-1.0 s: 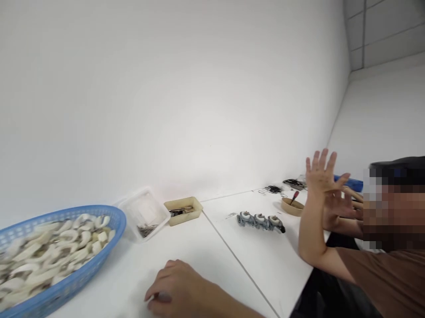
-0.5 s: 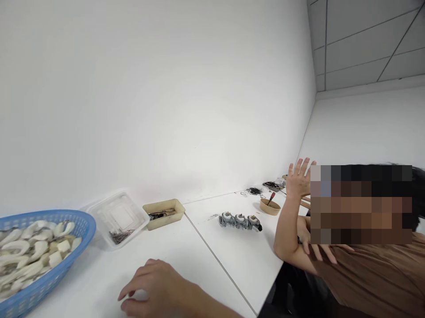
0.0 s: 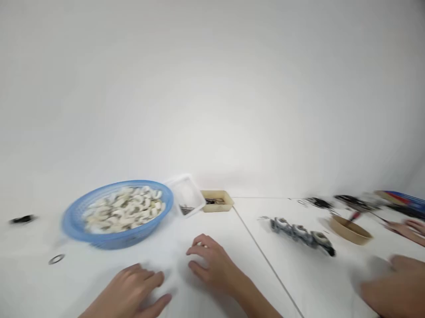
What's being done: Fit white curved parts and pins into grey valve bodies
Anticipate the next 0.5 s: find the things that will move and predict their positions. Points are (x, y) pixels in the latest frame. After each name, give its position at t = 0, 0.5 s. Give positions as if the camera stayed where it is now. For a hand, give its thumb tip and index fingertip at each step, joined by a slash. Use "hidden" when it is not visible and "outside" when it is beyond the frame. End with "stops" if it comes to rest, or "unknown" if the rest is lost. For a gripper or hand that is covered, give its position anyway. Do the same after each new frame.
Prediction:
right hand: (191, 267)/(185, 258) (190, 271)/(182, 274)

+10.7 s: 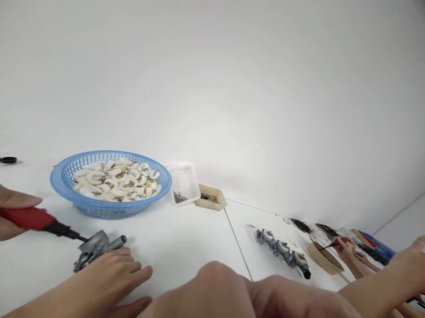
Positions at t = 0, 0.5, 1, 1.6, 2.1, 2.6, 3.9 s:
grey valve body: (98, 250) (98, 250) (115, 243) (143, 223) (180, 227) (146, 231) (130, 281)

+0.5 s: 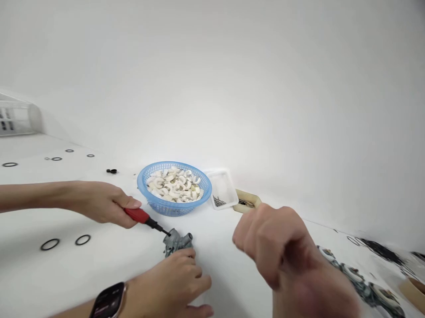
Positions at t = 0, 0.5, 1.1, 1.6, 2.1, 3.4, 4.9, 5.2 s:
grey valve body: (177, 243) (180, 233) (201, 219) (228, 226) (202, 226) (194, 265) (197, 269) (197, 268)
white curved plastic part: hidden hidden hidden hidden hidden (201, 239) (193, 256) (194, 255)
left hand: (210, 310)/(195, 295) (197, 301)/(194, 297) (196, 290)/(195, 296) (209, 282)/(196, 272) (207, 238)/(204, 216) (200, 294)/(201, 253) (194, 278)/(199, 254) (199, 281)/(201, 255)
right hand: (236, 264)/(256, 272) (189, 233)/(190, 231) (210, 214)/(212, 217) (234, 221)/(235, 222) unknown

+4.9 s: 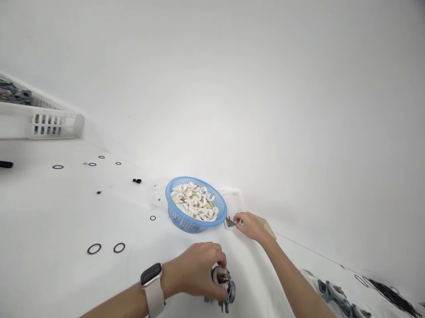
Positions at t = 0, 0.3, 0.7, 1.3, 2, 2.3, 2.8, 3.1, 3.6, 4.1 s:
small metal pin: hidden hidden (231, 216) (232, 269) (232, 272) (233, 272) (233, 271) (234, 275) stops
left hand: (221, 298)/(224, 273) (226, 301)/(225, 275) (228, 303)/(227, 276) (232, 295)/(235, 276) (236, 297)/(232, 275) (237, 298)/(232, 275) stops
right hand: (238, 222)/(235, 222) (225, 219)/(227, 216) (229, 214)/(231, 215) (233, 266)/(232, 266) (235, 265)/(232, 265) (234, 264)/(231, 265) (236, 265)/(231, 266) (237, 285)/(231, 267) stops

